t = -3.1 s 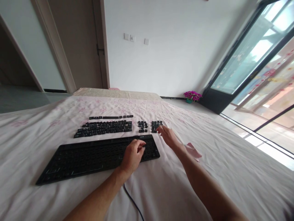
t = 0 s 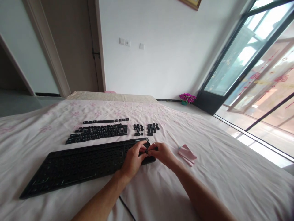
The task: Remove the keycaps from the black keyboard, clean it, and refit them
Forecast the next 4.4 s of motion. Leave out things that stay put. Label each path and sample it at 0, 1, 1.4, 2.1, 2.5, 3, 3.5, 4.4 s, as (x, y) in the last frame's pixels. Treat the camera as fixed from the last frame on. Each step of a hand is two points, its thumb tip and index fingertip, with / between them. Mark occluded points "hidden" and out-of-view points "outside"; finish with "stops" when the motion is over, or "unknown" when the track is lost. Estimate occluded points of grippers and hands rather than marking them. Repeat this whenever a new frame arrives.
small black keycap: (147, 151) (157, 130) hidden hidden hidden hidden hidden hidden
left hand: (146, 154)/(147, 142) (144, 151)/(147, 146) (144, 151)/(147, 147) (144, 151)/(148, 148) (150, 157)/(154, 153) (154, 156)/(153, 153) (155, 155)/(155, 154) (148, 151)/(153, 143)
right hand: (149, 154)/(148, 153) (157, 131)/(158, 133) (158, 134)/(154, 138) (153, 146)/(152, 150) (153, 148)/(152, 151) (153, 149)/(152, 153) (153, 148)/(153, 153) (161, 139)/(156, 143)

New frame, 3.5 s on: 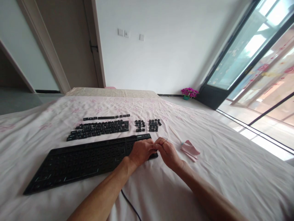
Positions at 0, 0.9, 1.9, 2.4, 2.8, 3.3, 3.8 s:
long black keycap: hidden (162, 144) (153, 140) (163, 130) (163, 130) (161, 129) (161, 129)
left hand: (158, 151)/(158, 150) (151, 147)/(155, 139) (153, 143)/(149, 130) (149, 141)/(149, 130) (149, 139)/(149, 131) (146, 134)/(146, 129) (104, 122)/(108, 115)
right hand: (156, 144)/(156, 150) (164, 136)/(159, 139) (153, 141)/(152, 140) (164, 129)/(163, 131) (163, 130)/(163, 131) (164, 128)/(165, 130) (168, 140)/(167, 139)

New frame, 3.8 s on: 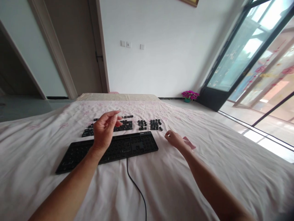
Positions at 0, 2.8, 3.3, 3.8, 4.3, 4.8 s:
pink cleaning cloth: (189, 143) (189, 143) (189, 137) (134, 132) (86, 137) (94, 133)
small dark-handled screwdriver: (168, 135) (172, 144) stops
right hand: (167, 137)/(167, 136) (182, 137)/(183, 130) (193, 137)/(193, 140) (142, 131)/(141, 132) (99, 136)/(95, 140) (105, 131)/(106, 136)

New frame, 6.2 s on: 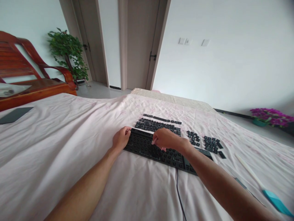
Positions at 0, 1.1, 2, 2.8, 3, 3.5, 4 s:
pink cleaning cloth: (158, 145) (142, 153) (146, 146) (148, 138) (149, 138) (150, 144) (151, 145)
left hand: (129, 131)/(131, 129) (128, 131)/(131, 129) (129, 129)/(130, 127) (149, 138)/(146, 137) (146, 135)/(146, 133) (132, 133)/(135, 129) (132, 133)/(136, 130)
right hand: (155, 143)/(154, 148) (145, 149)/(138, 152) (145, 143)/(142, 143) (150, 137)/(152, 138) (150, 136)/(150, 133) (154, 143)/(150, 145) (150, 144)/(152, 145)

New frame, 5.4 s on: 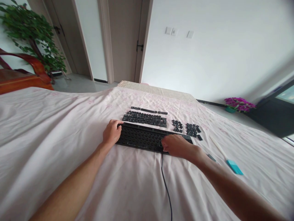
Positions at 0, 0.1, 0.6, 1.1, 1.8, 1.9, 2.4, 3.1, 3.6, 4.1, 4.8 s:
pink cleaning cloth: (164, 147) (166, 146) (169, 142) (177, 140) (174, 141) (170, 143) (172, 150) (187, 145) (189, 150) (196, 151) (186, 157)
right hand: (165, 146)/(165, 149) (167, 144)/(167, 147) (171, 142)/(170, 144) (180, 139)/(176, 142) (178, 140)/(175, 143) (174, 142)/(171, 144) (176, 150)/(174, 153) (192, 145)/(187, 146) (196, 150)/(189, 152) (198, 151)/(195, 153) (193, 156)/(188, 159)

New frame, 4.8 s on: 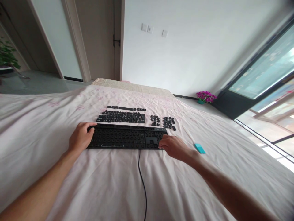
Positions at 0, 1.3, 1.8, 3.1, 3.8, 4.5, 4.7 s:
pink cleaning cloth: (160, 147) (166, 132) (160, 127) (114, 124) (99, 121) (99, 123) (108, 124)
left hand: (92, 128)/(96, 125) (92, 128)/(96, 125) (93, 128)/(96, 124) (92, 128)/(95, 123) (87, 128)/(91, 122) stops
right hand: (166, 145)/(163, 148) (166, 131)/(164, 132) (161, 126)/(159, 127) (117, 123)/(114, 125) (101, 121)/(100, 123) (102, 122)/(101, 124) (107, 123)/(107, 123)

